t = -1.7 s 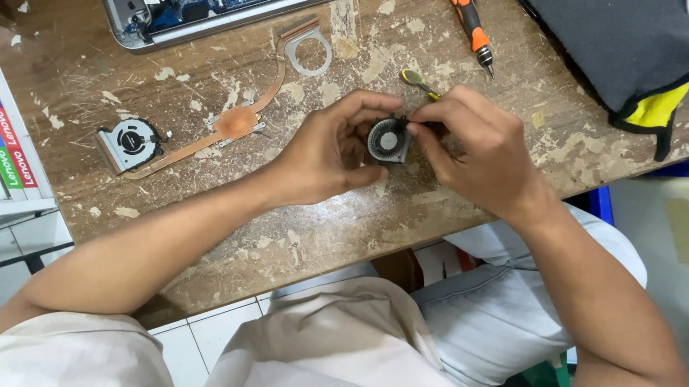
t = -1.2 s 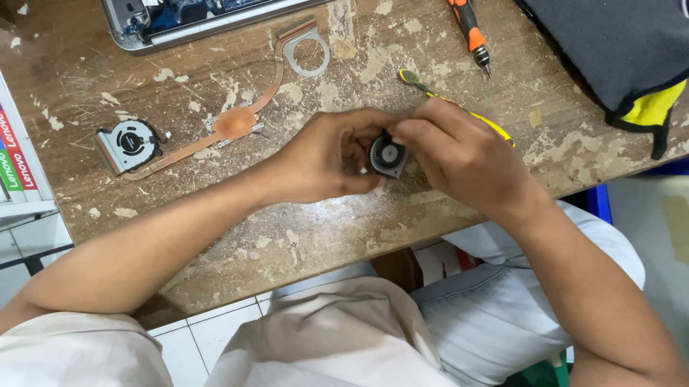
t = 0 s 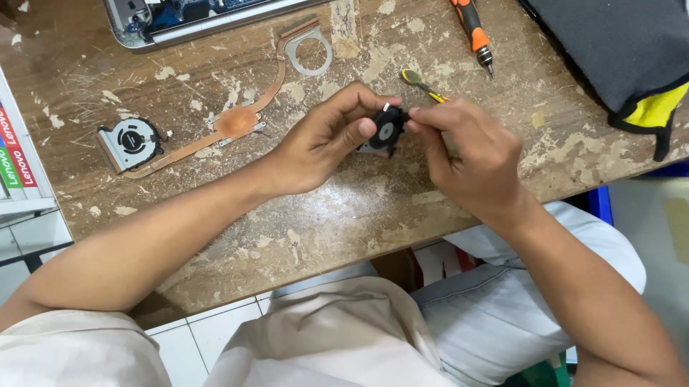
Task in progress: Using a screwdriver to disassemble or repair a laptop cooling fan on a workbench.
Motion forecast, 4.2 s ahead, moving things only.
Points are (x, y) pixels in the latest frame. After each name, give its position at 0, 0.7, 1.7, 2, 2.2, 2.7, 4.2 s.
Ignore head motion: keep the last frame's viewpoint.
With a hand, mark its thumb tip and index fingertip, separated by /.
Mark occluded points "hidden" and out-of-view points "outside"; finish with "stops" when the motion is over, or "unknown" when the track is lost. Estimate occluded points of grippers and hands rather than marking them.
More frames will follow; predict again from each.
small black and silver cooling fan: (385, 130) (383, 148) (382, 151) (382, 147) (383, 156) (382, 152) (388, 125)
left hand: (372, 128)/(388, 127) (379, 126)/(400, 141) (379, 130)/(398, 143) (377, 130)/(400, 135) (381, 134)/(400, 149) (379, 132)/(405, 141) (382, 141)/(395, 98)
right hand: (415, 119)/(417, 120) (414, 129)/(405, 125) (406, 132)/(405, 129) (411, 132)/(412, 126) (404, 137)/(403, 133) (407, 133)/(408, 131) (404, 136)/(405, 139)

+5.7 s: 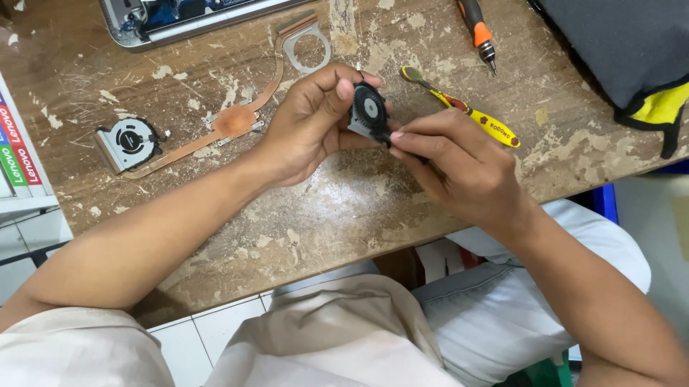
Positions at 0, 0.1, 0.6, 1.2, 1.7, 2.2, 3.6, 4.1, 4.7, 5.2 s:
small black and silver cooling fan: (368, 112) (369, 112) (377, 120) (389, 142) (383, 119) (384, 131) (383, 138) stops
small black screwdriver: hidden (415, 158) (411, 154) (434, 116) (435, 120) (451, 121) (432, 121) (424, 123) (430, 122) (428, 138)
left hand: (348, 87)/(376, 87) (350, 90)/(369, 95) (369, 112)/(371, 104) (382, 147)/(397, 120) (378, 134)/(385, 95) (381, 131)/(390, 105) (388, 176)/(395, 106) (389, 177)/(395, 109) (389, 180)/(392, 111) (391, 182)/(389, 126)
right hand: (396, 149)/(395, 139) (391, 147)/(392, 139) (385, 149)/(393, 139) (397, 120)/(417, 117) (398, 118)/(411, 144) (434, 115)/(456, 132) (400, 120)/(409, 127) (394, 118)/(407, 127) (405, 113)/(411, 126) (409, 130)/(433, 155)

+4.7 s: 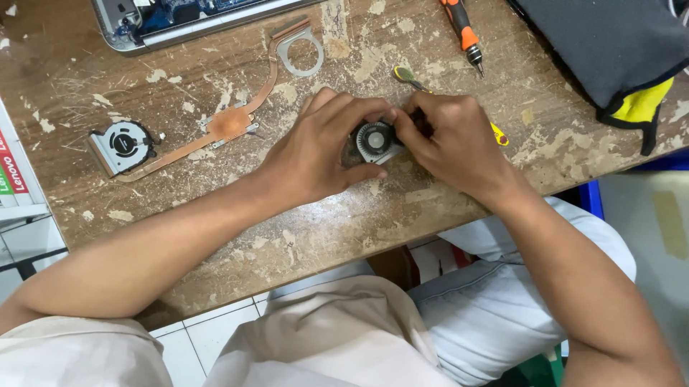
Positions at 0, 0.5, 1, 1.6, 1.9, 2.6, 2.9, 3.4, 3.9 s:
small black screwdriver: (421, 123) (420, 138) (420, 133) (419, 131) (415, 124) (415, 117) (423, 120) (438, 126) (419, 111)
left hand: (382, 179)/(384, 112) (384, 181)/(381, 127) (384, 184)/(379, 131) (383, 181)/(370, 142) (380, 178)/(370, 149) (379, 175)/(374, 164) (383, 167)/(384, 160) (380, 167)/(363, 160) (368, 161)/(363, 136)
right hand: (396, 114)/(403, 127) (401, 131)/(424, 154) (394, 127)/(426, 160) (393, 119)/(422, 147) (390, 113)/(415, 141) (387, 115)/(392, 120) (381, 114)/(400, 128) (400, 124)/(414, 146) (396, 106)/(399, 109)

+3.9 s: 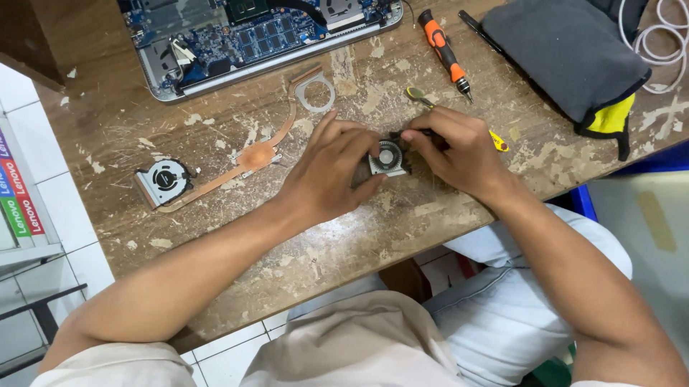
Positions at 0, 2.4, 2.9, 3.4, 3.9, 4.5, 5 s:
small black and silver cooling fan: (386, 157) (388, 160) (386, 156) (374, 134) stops
small black screwdriver: (422, 134) (405, 142) (416, 136) (399, 123) (409, 129) (405, 133) (407, 120)
right hand: (402, 132)/(405, 133) (395, 149)/(401, 143) (399, 132)/(407, 135) (379, 112)/(378, 108) (388, 125)/(386, 119) (375, 133)/(381, 126) (375, 123)/(381, 117)

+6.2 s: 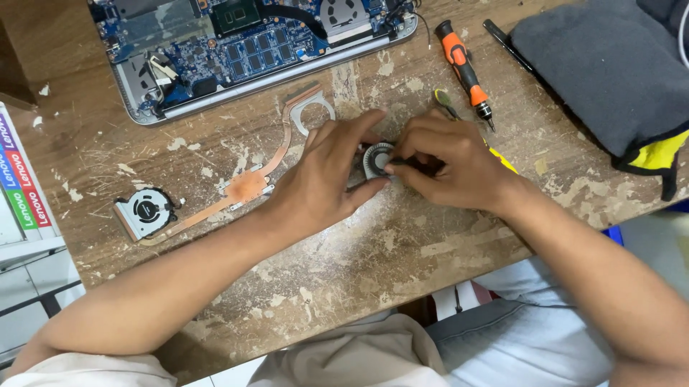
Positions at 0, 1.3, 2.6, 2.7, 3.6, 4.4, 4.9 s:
small black and silver cooling fan: (379, 161) (385, 163) (389, 163) (386, 164) (388, 166) (391, 170) (391, 172)
small black screwdriver: (418, 163) (415, 152) (420, 150) (418, 151) (421, 151) (425, 151) (428, 153)
left hand: (390, 187)/(379, 117) (391, 190)/(385, 120) (376, 141)/(377, 88) (309, 37)/(300, 5) (322, 27)/outside (396, 187)/(394, 123) (398, 183)/(393, 123)
right hand: (387, 169)/(400, 169) (388, 158)/(406, 161) (383, 160)/(397, 153) (385, 160)/(395, 152) (386, 163)/(403, 157) (388, 157)/(404, 153) (394, 162)/(405, 149)

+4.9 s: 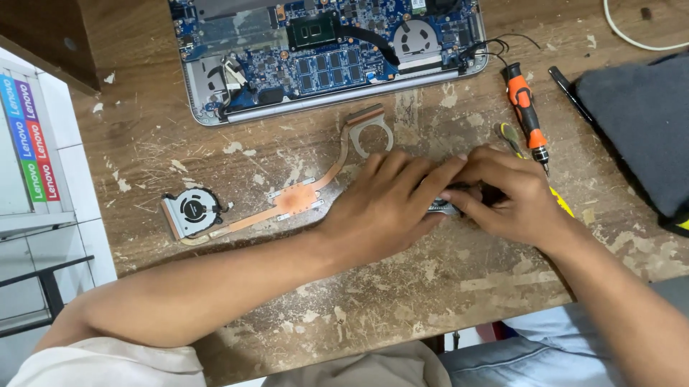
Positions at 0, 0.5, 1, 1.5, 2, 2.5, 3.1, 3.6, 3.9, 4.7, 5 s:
small black screwdriver: (480, 191) (473, 193) (473, 190) (476, 201) (475, 187) (491, 176) (495, 182) (488, 197) (486, 194) (479, 190) (479, 191)
left hand: (442, 215)/(454, 159) (440, 215)/(456, 155) (437, 215)/(454, 157) (436, 216)/(453, 159) (435, 220)/(453, 159) (442, 220)/(451, 159) (433, 209)/(446, 168) (432, 208)/(440, 171) stops
right hand: (444, 195)/(456, 184) (443, 198)/(456, 192) (443, 188)/(459, 187) (446, 209)/(454, 202) (442, 192)/(454, 190) (454, 180)/(468, 177) (462, 178)/(471, 174) (453, 201)/(474, 205) (451, 196)/(468, 196) stops

